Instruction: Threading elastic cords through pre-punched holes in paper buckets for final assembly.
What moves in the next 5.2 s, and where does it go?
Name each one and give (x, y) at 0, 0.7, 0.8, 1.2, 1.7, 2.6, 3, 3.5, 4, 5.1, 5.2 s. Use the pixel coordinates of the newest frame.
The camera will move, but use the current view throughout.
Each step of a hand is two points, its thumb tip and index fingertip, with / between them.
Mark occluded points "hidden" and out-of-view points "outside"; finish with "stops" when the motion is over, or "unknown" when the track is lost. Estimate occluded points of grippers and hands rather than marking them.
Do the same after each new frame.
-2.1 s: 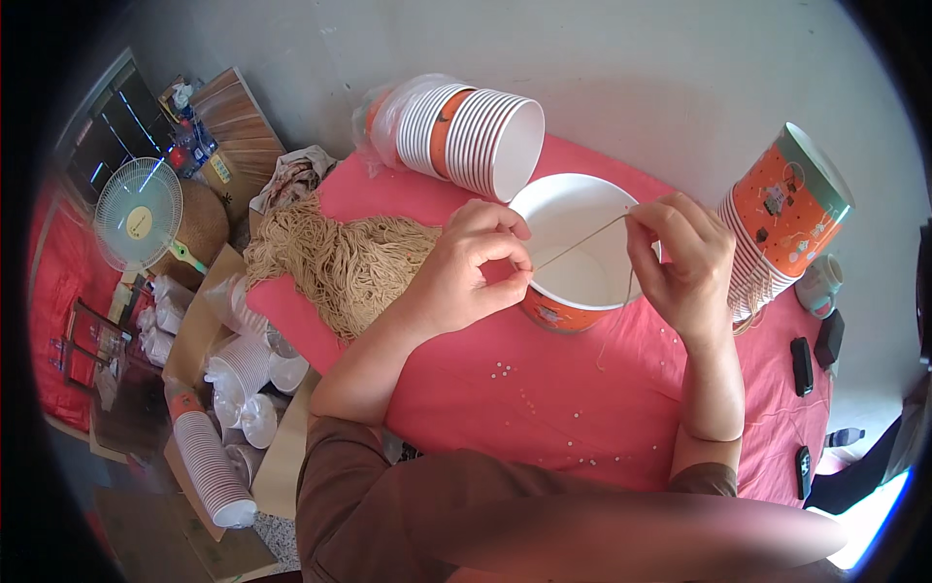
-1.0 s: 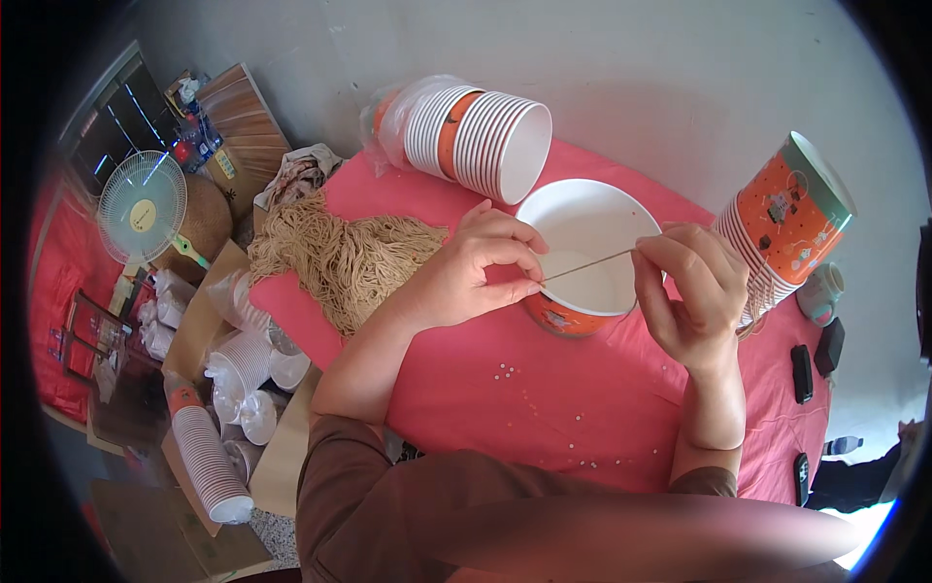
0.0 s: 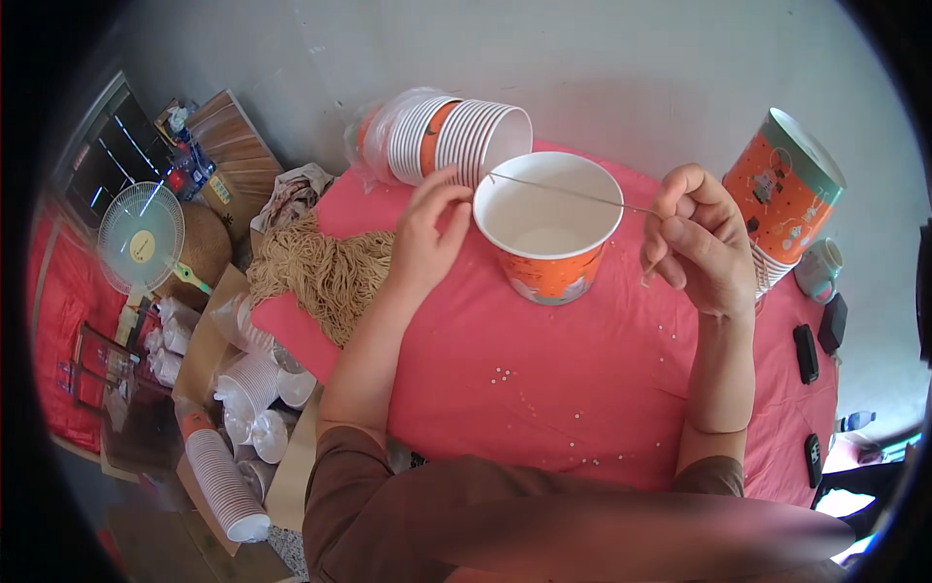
orange printed paper bucket: (549, 229) (561, 231) (561, 231) (561, 231) (561, 231) (561, 231) (568, 228) (590, 209) (592, 208) (586, 225) (586, 224)
tan elastic cord: (626, 207) (605, 217) (606, 214) (611, 202) (502, 223) (544, 248) (567, 211) (590, 196) (582, 196) (602, 214) (600, 214)
left hand: (470, 210)/(469, 195) (558, 305)/(582, 289) (560, 306)/(585, 297) (563, 314)/(575, 320) (539, 300)/(542, 289) (552, 297)/(553, 270) (531, 270)/(526, 245) (531, 282)/(542, 272) (531, 287)/(543, 272) (522, 260)/(519, 245) (535, 270)/(529, 257)
right hand: (665, 222)/(662, 197) (632, 232)/(624, 214) (631, 229)/(624, 211) (633, 211)/(626, 201) (565, 310)/(540, 257) (590, 254)/(589, 249) (586, 256)/(587, 253) (577, 271)/(586, 271) (574, 279)/(584, 276) (560, 283)/(558, 268) (559, 283)/(559, 267)

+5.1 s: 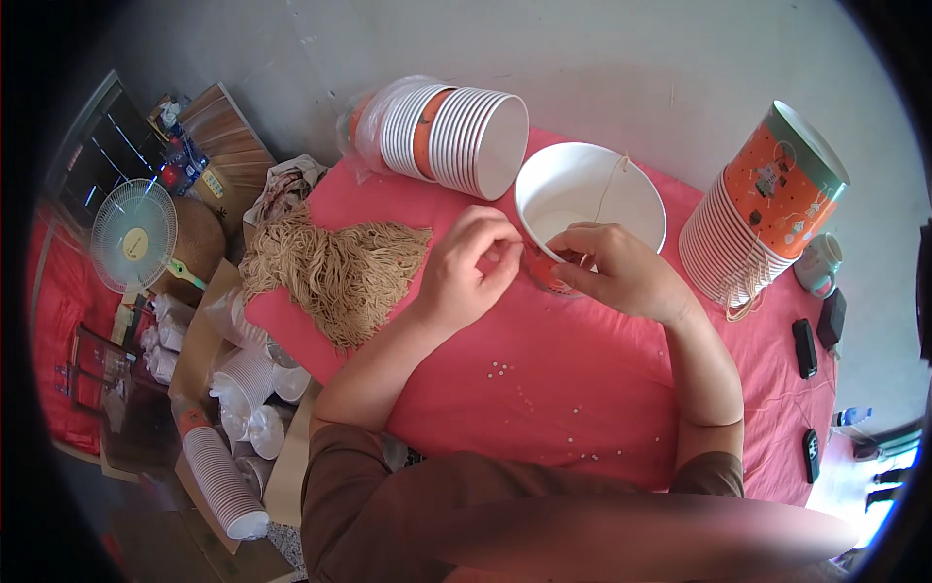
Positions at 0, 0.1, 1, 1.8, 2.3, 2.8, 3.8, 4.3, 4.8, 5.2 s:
tan elastic cord: (601, 204) (600, 204) (562, 251) (570, 252) (571, 250) (562, 248) (564, 250) (561, 254) (595, 205) (585, 205)
left hand: (518, 251)/(515, 236) (532, 261)/(526, 248) (511, 227)/(516, 209) (537, 226)/(536, 225) (557, 247)/(555, 240) (544, 245)/(550, 244) (538, 251)/(545, 250) (549, 262)/(556, 258) (552, 268)/(550, 263) (543, 262)/(540, 257)
right hand: (558, 275)/(556, 260) (557, 275)/(557, 259) (585, 235)/(580, 214) (602, 247)/(597, 230) (592, 248)/(589, 240) (592, 232)/(591, 219) (584, 255)/(583, 244) (569, 261)/(570, 249) (569, 257)/(568, 253) (562, 257)/(558, 258)

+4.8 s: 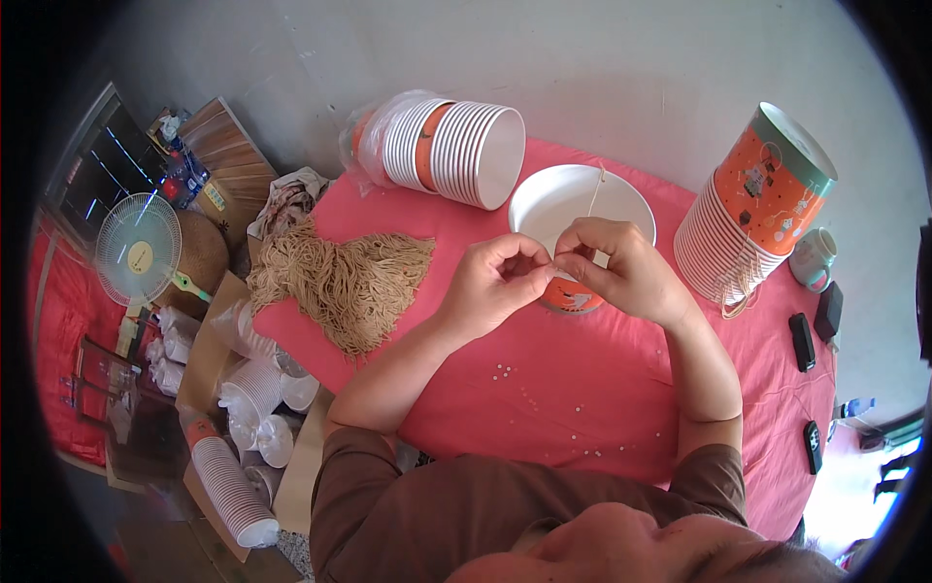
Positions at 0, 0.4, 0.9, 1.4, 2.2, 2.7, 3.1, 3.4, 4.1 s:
tan elastic cord: (588, 213) (579, 213) (587, 210) (548, 253) (548, 252) (549, 250) (556, 242) (563, 239) (623, 204)
left hand: (549, 273)/(547, 269) (541, 269)/(538, 264) (547, 270)/(542, 264) (528, 255)/(530, 253) (524, 247)/(531, 246) (534, 256)/(539, 249) (526, 246)/(528, 241) (529, 247)/(529, 243) (544, 268)/(544, 261)
right hand: (565, 263)/(564, 260) (559, 263)/(555, 265) (558, 260)/(562, 269) (550, 264)/(546, 245) (553, 262)/(548, 244) (555, 259)/(556, 247) (566, 248)/(574, 243) (576, 239)/(583, 235) (567, 277)/(563, 258)

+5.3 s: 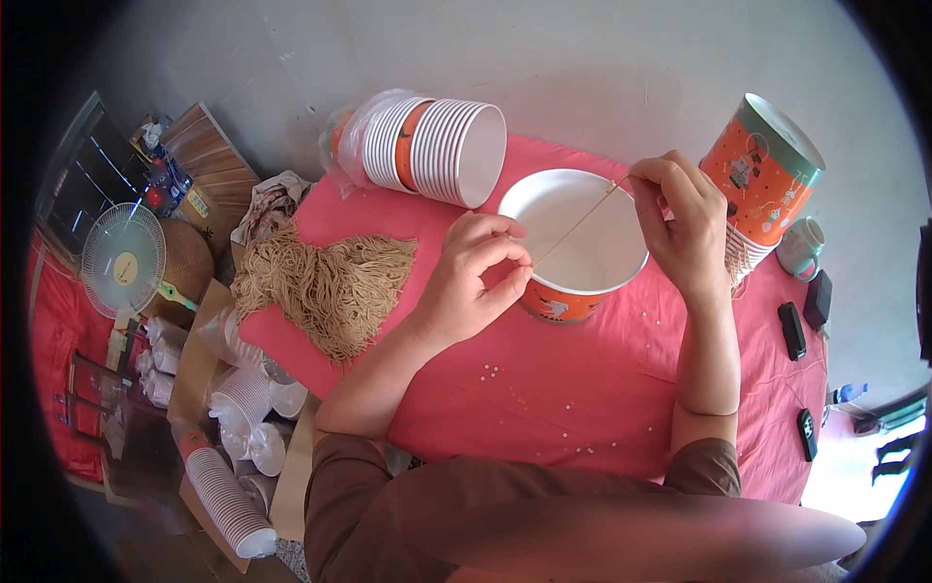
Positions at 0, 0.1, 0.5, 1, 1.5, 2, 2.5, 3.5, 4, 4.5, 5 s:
orange printed paper bucket: (571, 245) (572, 244) (576, 242) (533, 266) (523, 270) (718, 115) (781, 121) (765, 164) stops
tan elastic cord: (577, 223) (579, 222) (583, 223) (553, 221) (525, 208) (669, 207) (785, 219) (785, 219) (785, 219) hidden hidden
left hand: (524, 271)/(521, 265) (524, 272)/(522, 267) (535, 275)/(531, 269) (495, 240)/(486, 234) (459, 194)/(466, 190) (494, 234)/(492, 222) (494, 250)/(494, 238) unknown
right hand: (637, 180)/(643, 177) (634, 181)/(641, 178) (636, 183)/(640, 178) (621, 218)/(617, 203) (571, 356)/(545, 274) (813, 76)/(794, 52) (836, 93)/(827, 97) (820, 143)/(813, 150) (817, 141)/(810, 151) (822, 138)/(813, 153) (581, 188)/(575, 156)

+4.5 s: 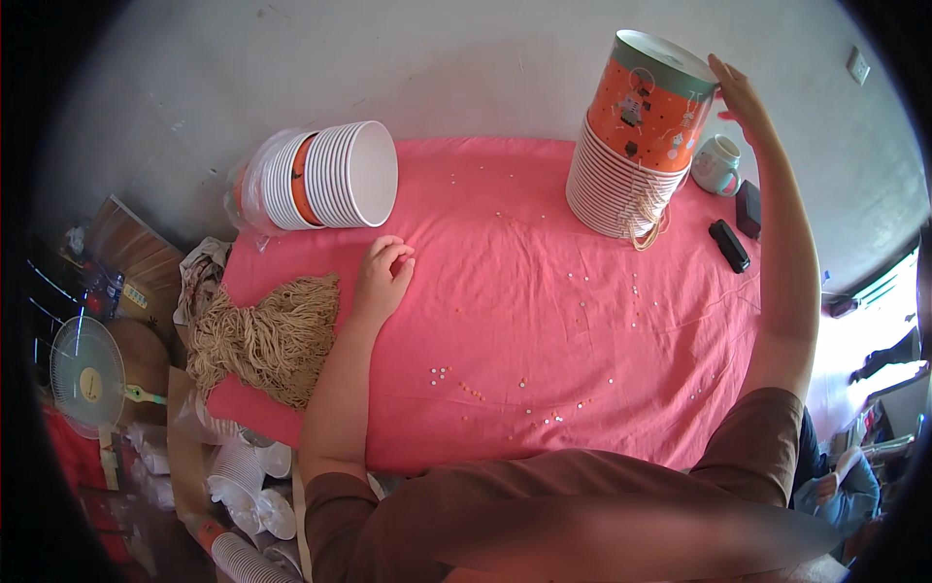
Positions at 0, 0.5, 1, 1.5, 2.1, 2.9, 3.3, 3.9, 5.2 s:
orange printed paper bucket: (371, 173) (371, 173) (374, 170) (387, 171) (431, 184) (466, 238) (454, 247) (457, 246) (476, 236)
left hand: (413, 261)/(410, 252) (392, 243)/(388, 233) (365, 233)/(326, 202) unknown
right hand: (710, 57)/(706, 75) (471, 177)/(456, 148) (369, 224)/(373, 219) (390, 225)/(391, 215) (448, 227)/(447, 217) (465, 290)/(470, 280) (455, 310)/(463, 298) (458, 309)/(463, 298) (456, 318)/(437, 310)

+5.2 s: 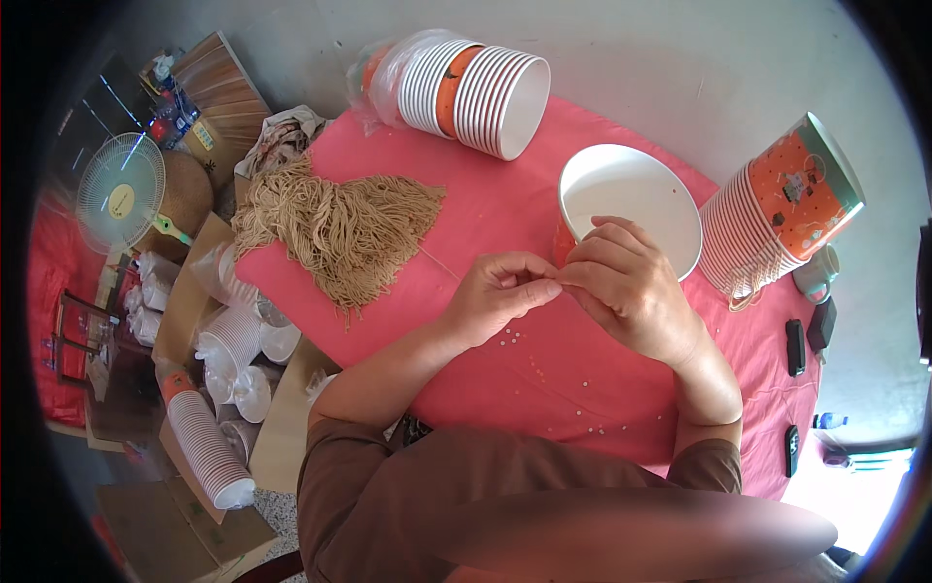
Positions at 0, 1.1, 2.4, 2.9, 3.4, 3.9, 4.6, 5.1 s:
tan elastic cord: (444, 268) (567, 241) (617, 223) (655, 237) (633, 271) (619, 271) (618, 258) (628, 270)
left hand: (551, 285)/(558, 281) (562, 247)/(553, 245) (537, 255)/(534, 243) (528, 248)/(528, 238) (514, 255)/(537, 246) (520, 249)/(528, 237) (561, 225)/(571, 224) (586, 241)/(587, 234)
right hand: (576, 292)/(566, 275) (605, 243)/(604, 232) (756, 176)/(747, 169) (875, 242)/(872, 222) (689, 273)/(681, 261) (639, 279)/(645, 277) (636, 267)/(636, 265) (625, 230)/(624, 221)

